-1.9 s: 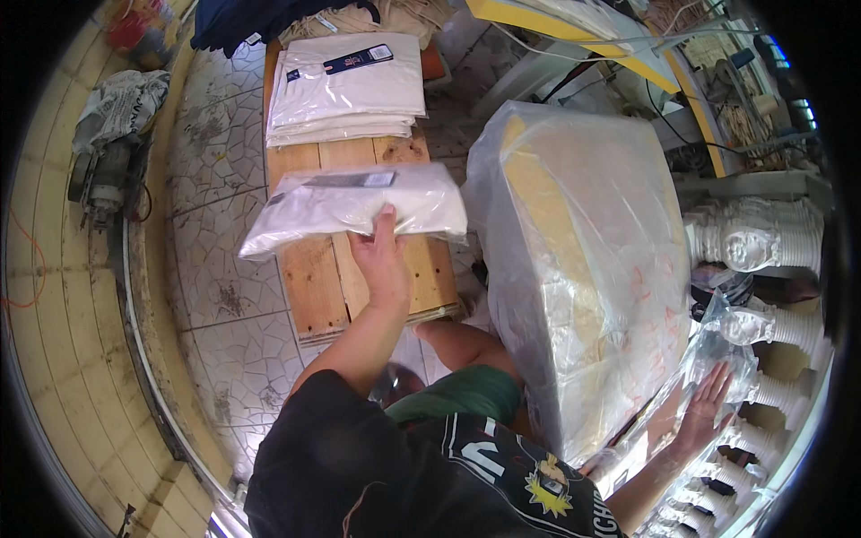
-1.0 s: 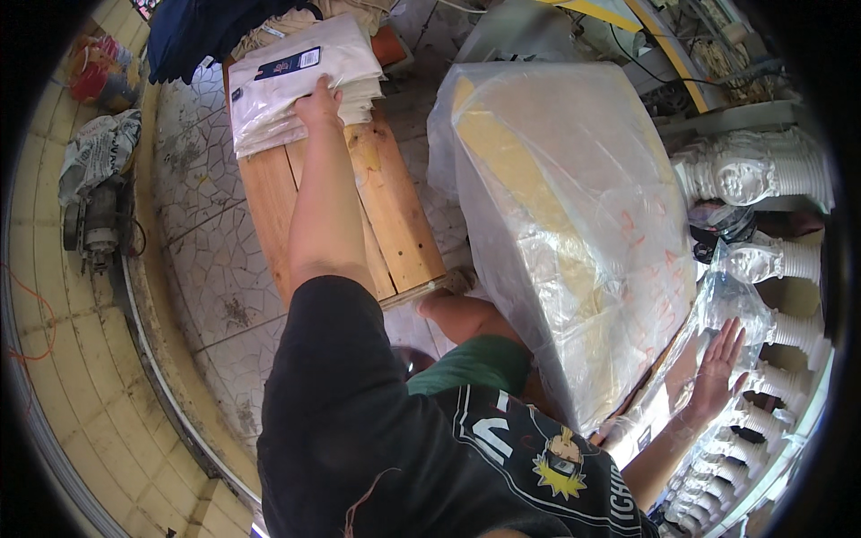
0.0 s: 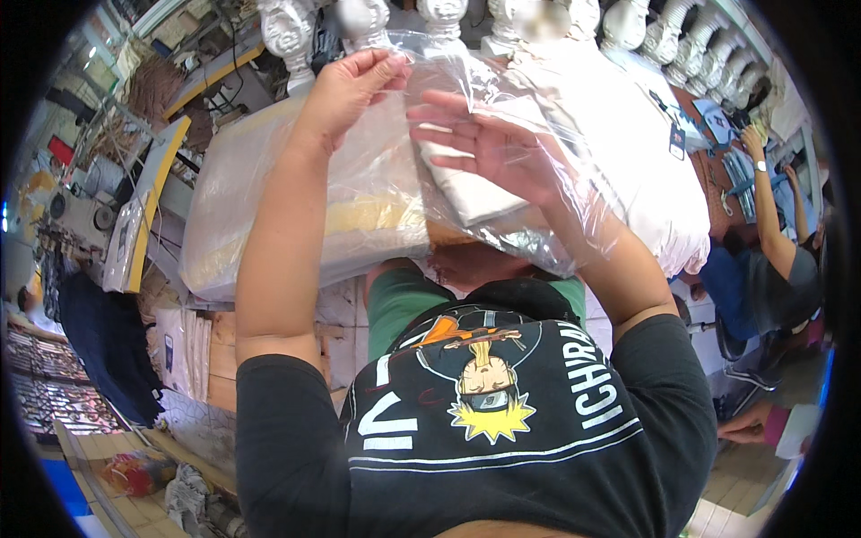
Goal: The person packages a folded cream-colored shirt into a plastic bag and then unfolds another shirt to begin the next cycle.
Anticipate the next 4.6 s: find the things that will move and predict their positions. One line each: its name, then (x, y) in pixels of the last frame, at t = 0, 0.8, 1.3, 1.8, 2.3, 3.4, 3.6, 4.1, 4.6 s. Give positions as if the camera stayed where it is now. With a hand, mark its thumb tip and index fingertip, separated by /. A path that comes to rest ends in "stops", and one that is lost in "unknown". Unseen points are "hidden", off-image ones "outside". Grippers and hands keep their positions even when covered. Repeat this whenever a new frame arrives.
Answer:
clear plastic bag: (498, 148) (333, 193) (354, 187) (349, 175) (344, 173) (353, 180) (351, 183) (351, 169) (323, 104)
folded cream shirt with navy tag: (484, 182) (484, 182) (484, 182) (484, 182) (484, 182) (489, 160) (486, 156) stops
left hand: (401, 61)/(406, 63) (268, 130)/(265, 135) (312, 114)/(307, 107) (424, 180)/(402, 155) (388, 158)/(386, 159) (397, 158)/(385, 150) (389, 163)/(381, 156) (323, 137)/(329, 136) (259, 122)/(250, 114)
right hand: (489, 100)/(426, 95) (548, 159)/(523, 158) (561, 119)/(552, 109) (501, 200)/(466, 156) (481, 150)/(458, 117) (457, 143)/(449, 137) (440, 133)/(429, 119) (411, 123)/(403, 114) (344, 37)/(337, 21)

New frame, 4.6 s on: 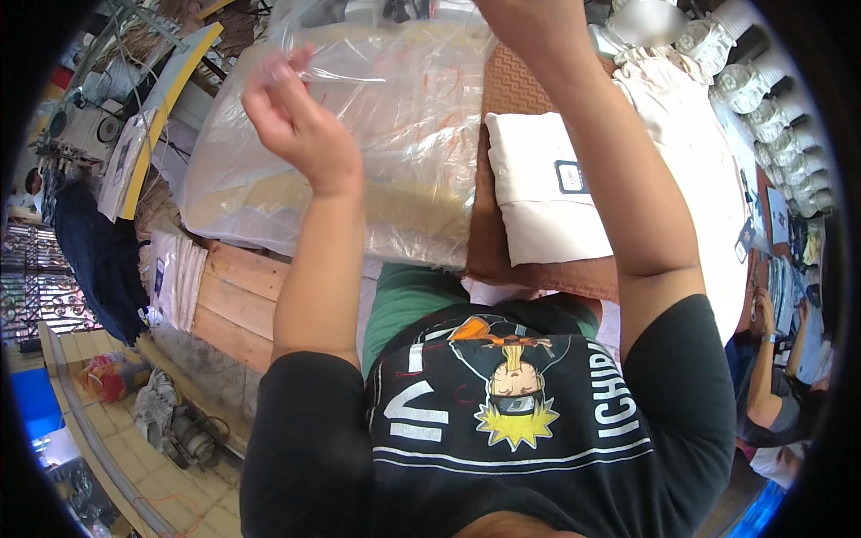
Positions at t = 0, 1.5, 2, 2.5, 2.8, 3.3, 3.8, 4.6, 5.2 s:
clear plastic bag: (383, 61) (400, 138) (406, 143) (416, 144) (429, 141) (441, 152) (426, 160) (418, 148) (408, 148)
folded cream shirt with navy tag: (558, 188) (558, 188) (564, 192) (566, 197) (560, 199) (571, 193) (578, 192) (568, 169) (569, 174)
left hand: (283, 68)/(273, 51) (430, 126)/(426, 101) (454, 98)/(448, 103) (505, 108)/(494, 106) (534, 151)/(516, 124) (534, 212)/(518, 148) (501, 205)/(495, 198) (479, 181)/(468, 170) (465, 168)/(457, 162)
right hand: outside (508, 100)/(501, 71) (533, 146)/(525, 124) (534, 150)/(520, 135) (533, 147)/(528, 137) (568, 188)/(567, 152) (540, 243)/(528, 218) (508, 189)/(505, 166) (494, 195)/(497, 165)

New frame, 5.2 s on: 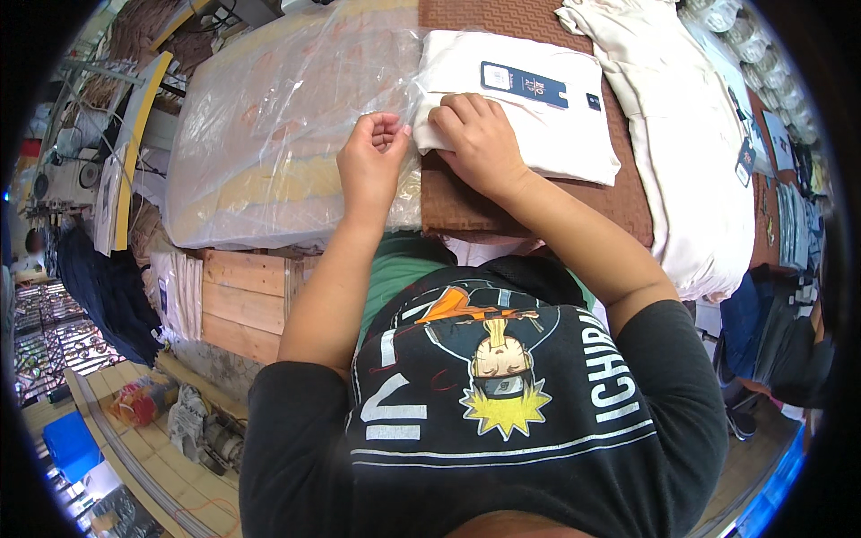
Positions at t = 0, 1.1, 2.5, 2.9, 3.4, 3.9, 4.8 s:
clear plastic bag: (343, 121) (346, 103) (352, 90) (353, 81) (354, 85) (355, 87) (385, 59)
folded cream shirt with navy tag: (518, 108) (506, 101) (480, 121) (470, 118) (463, 114) (458, 108) (445, 113)
left hand: (404, 126)/(396, 122) (431, 106)/(406, 85) (481, 44)/(474, 40) (515, 65)/(510, 52) (371, 120)/(362, 107) (357, 115)/(352, 110) (485, 80)/(476, 55)
right hand: (442, 147)/(435, 115) (542, 103)/(548, 80) (548, 135)/(540, 137) (514, 160)/(514, 159) (492, 181)/(485, 190) (480, 184)/(469, 187) (525, 154)/(515, 156)

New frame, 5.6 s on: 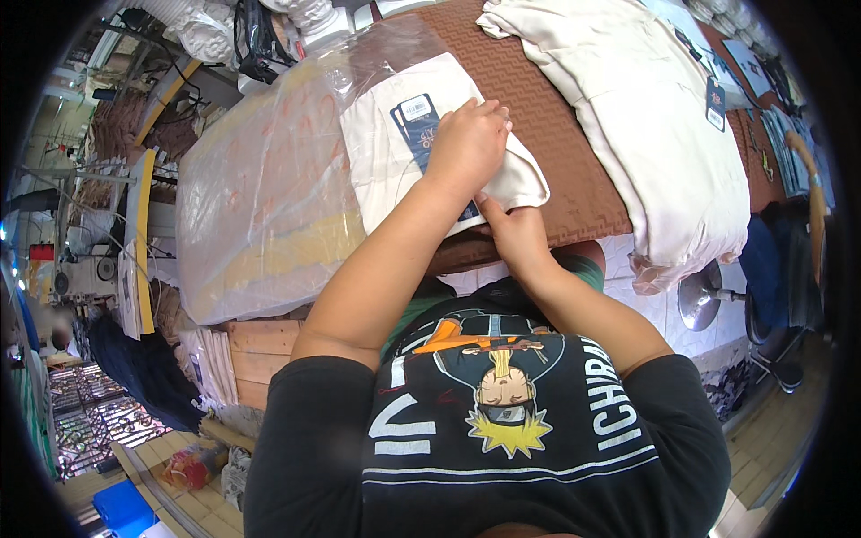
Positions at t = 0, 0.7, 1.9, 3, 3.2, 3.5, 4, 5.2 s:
clear plastic bag: (401, 108) (399, 123) (387, 108) (446, 110) (446, 110) (444, 109) (439, 110) (434, 106)
folded cream shirt with navy tag: (433, 145) (434, 159) (414, 136) (459, 154) (460, 155) (462, 153) (454, 160) (430, 140)
left hand: (507, 126)/(505, 107) (375, 180)/(373, 160) (471, 147)/(467, 115) (481, 157)/(482, 122) (386, 169)/(370, 150) (393, 189)/(376, 169) (391, 190)/(384, 159) (486, 154)/(493, 141)
right hand: (478, 195)/(483, 181) (453, 224)/(449, 226) (474, 191)/(481, 182) (524, 218)/(524, 221) (568, 178)/(574, 179) (540, 154)/(531, 156) (506, 178)/(495, 181) (479, 193)/(470, 192)

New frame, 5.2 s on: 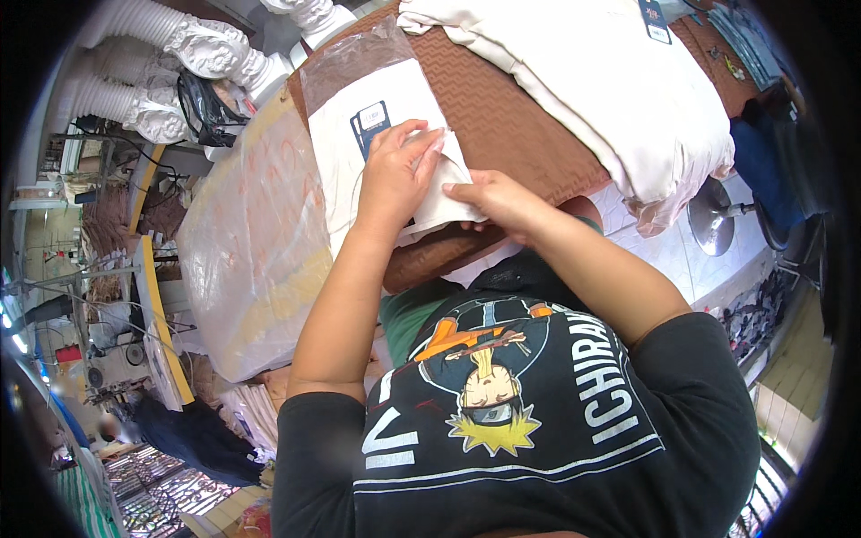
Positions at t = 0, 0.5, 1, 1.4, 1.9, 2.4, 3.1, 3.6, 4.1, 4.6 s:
clear plastic bag: (370, 124) (370, 122) (363, 123) (368, 142) (366, 145) (369, 148) (331, 146) (345, 140) (389, 177) (362, 168)
folded cream shirt with navy tag: (383, 155) (376, 155) (371, 148) (389, 158) (394, 155) (395, 155) (366, 144) (365, 141) (417, 171) (390, 149)
left hand: (438, 150)/(441, 136) (437, 152)/(440, 136) (443, 163)/(445, 140) (332, 217)/(322, 185) (357, 225)/(349, 199) (354, 211)/(351, 201) (331, 228)/(315, 213) (404, 170)/(401, 155) (488, 207)/(489, 196) (465, 214)/(468, 196)
right hand: (444, 190)/(439, 191) (425, 198)/(423, 156) (427, 170)/(414, 148) (474, 171)/(480, 160) (486, 161)/(479, 175) (432, 209)/(426, 215) (374, 199)/(372, 200) (426, 187)/(427, 180) (482, 201)/(469, 203) (467, 172)/(445, 171)

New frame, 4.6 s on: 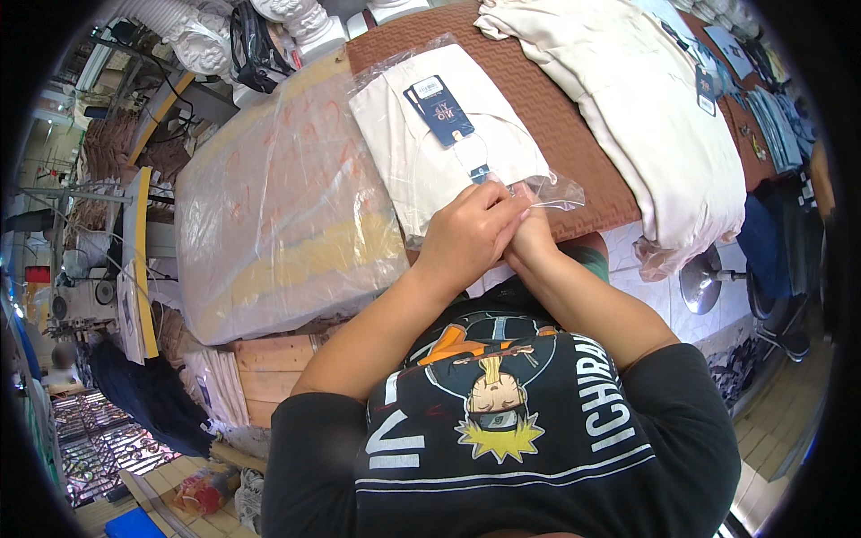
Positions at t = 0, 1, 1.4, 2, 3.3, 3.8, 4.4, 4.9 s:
clear plastic bag: (444, 141) (461, 166) (461, 174) (466, 178) (461, 167) (469, 168) (464, 169) (457, 170)
left hand: (518, 217)/(526, 201) (446, 132)/(433, 99) (443, 149)/(433, 111) (483, 281)/(489, 254) (514, 207)/(511, 168) (513, 211)/(511, 171) (527, 254)/(490, 196) (482, 266)/(447, 211)
right hand: (514, 179)/(492, 173) (488, 184)/(486, 194) (500, 216)/(511, 217) (534, 254)/(534, 231) (580, 187)/(589, 183) (553, 204)/(565, 184) (565, 242)/(571, 235) (491, 243)/(482, 189)

